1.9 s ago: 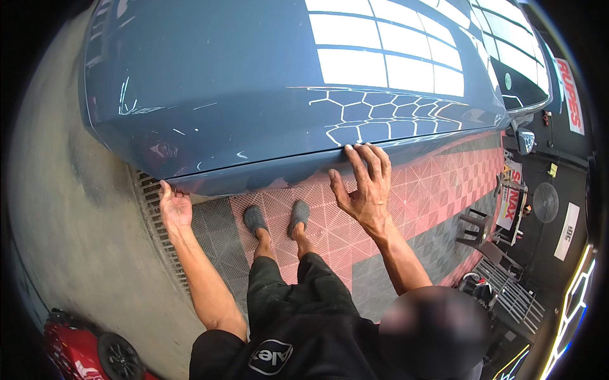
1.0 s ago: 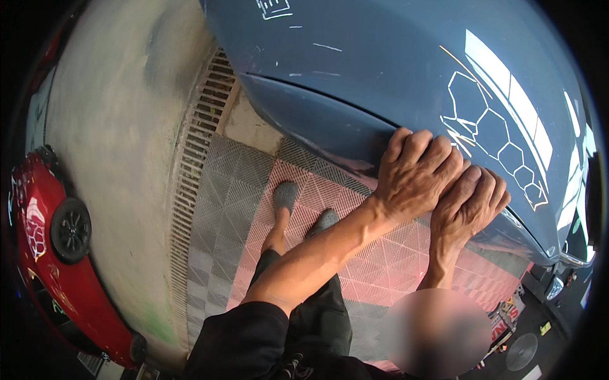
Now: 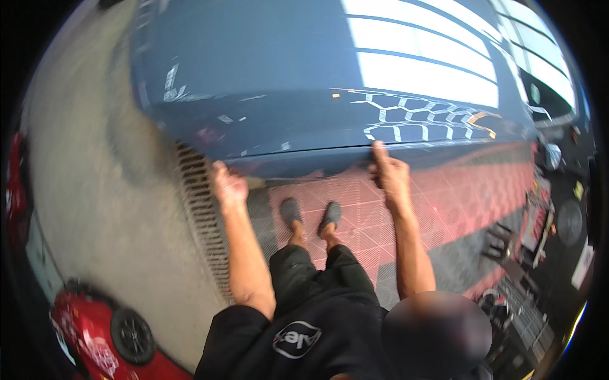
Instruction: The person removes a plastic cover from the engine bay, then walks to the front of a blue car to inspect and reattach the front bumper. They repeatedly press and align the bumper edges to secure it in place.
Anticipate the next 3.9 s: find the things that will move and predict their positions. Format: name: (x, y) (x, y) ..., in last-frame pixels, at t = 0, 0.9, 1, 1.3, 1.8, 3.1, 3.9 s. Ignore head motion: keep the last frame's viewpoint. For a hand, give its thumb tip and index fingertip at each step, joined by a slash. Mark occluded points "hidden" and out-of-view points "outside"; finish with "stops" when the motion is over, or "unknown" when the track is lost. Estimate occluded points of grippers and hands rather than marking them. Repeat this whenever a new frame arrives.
left hand: (215, 162)/(218, 154) (236, 157)/(236, 161) (236, 155)/(236, 159) (231, 159)/(232, 164) (234, 159)/(235, 165) (219, 308)/(223, 308) (179, 284)/(181, 284)
right hand: (378, 143)/(372, 171) (392, 143)/(384, 168) (391, 142)/(384, 167) (391, 148)/(384, 177) (390, 152)/(384, 180) (256, 185)/(239, 152) (228, 168)/(211, 140)

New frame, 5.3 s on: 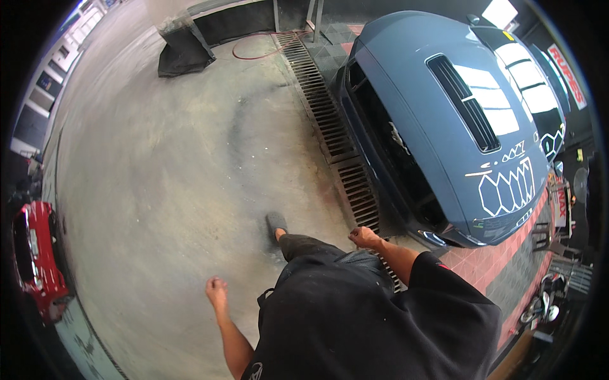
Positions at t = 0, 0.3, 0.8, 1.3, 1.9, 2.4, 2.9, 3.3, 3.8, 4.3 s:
left hand: (218, 281)/(218, 278) (217, 285)/(219, 285) (143, 218)/(145, 221) (173, 213)/(175, 212) (224, 262)/(223, 257) (298, 283)/(293, 278) (362, 282)/(356, 277) (331, 293)/(326, 290) (409, 310)/(404, 306) (396, 306)/(391, 302)
right hand: (350, 237)/(353, 238) (316, 214)/(320, 217) (256, 297)/(257, 302) (181, 350)/(177, 345) (188, 374)/(184, 368) outside outside outside outside outside

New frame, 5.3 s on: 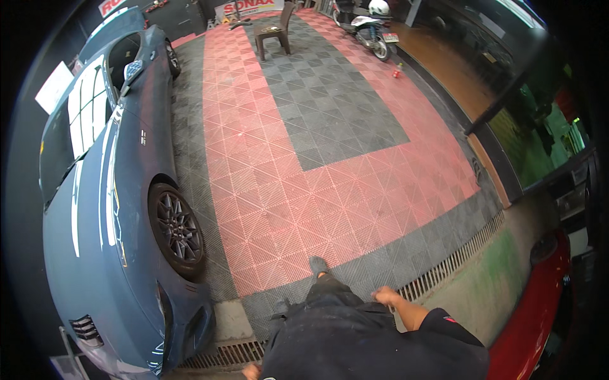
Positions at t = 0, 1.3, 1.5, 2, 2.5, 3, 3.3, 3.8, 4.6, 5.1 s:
plastic bottle with green cap and red label: (397, 71) (397, 71) (397, 71) (397, 71) (397, 71) (397, 71) (397, 71) (395, 72) (410, 49) (444, 52)
left hand: (255, 358)/(253, 363) (387, 307)/(390, 311) (387, 304)/(388, 308) (374, 191)/(371, 196) (391, 131)/(389, 136) (382, 75)/(379, 80) (386, 96)/(390, 99) (426, 83)/(428, 86) (413, 53)/(407, 50) (442, 53)/(439, 53)
right hand: (372, 293)/(375, 294) (414, 202)/(414, 201) (421, 188)/(421, 189) (460, 176)/(461, 182) (452, 150)/(451, 154) (438, 96)/(439, 100) (417, 74)/(418, 77) (397, 74)/(399, 73) (412, 46)/(407, 46) (440, 45)/(439, 44)

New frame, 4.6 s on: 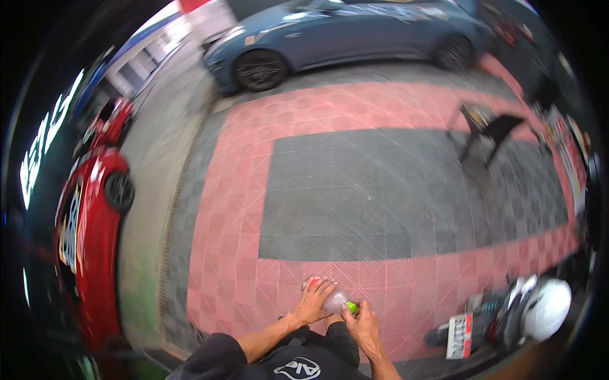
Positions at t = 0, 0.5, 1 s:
plastic bottle with green cap and red label: (330, 297) (244, 355) (203, 337)
left hand: (331, 315)/(331, 286) (261, 365)/(246, 337) (212, 349)/(196, 324)
right hand: (341, 312)/(353, 306) (252, 359)/(251, 350) (201, 348)/(197, 331)

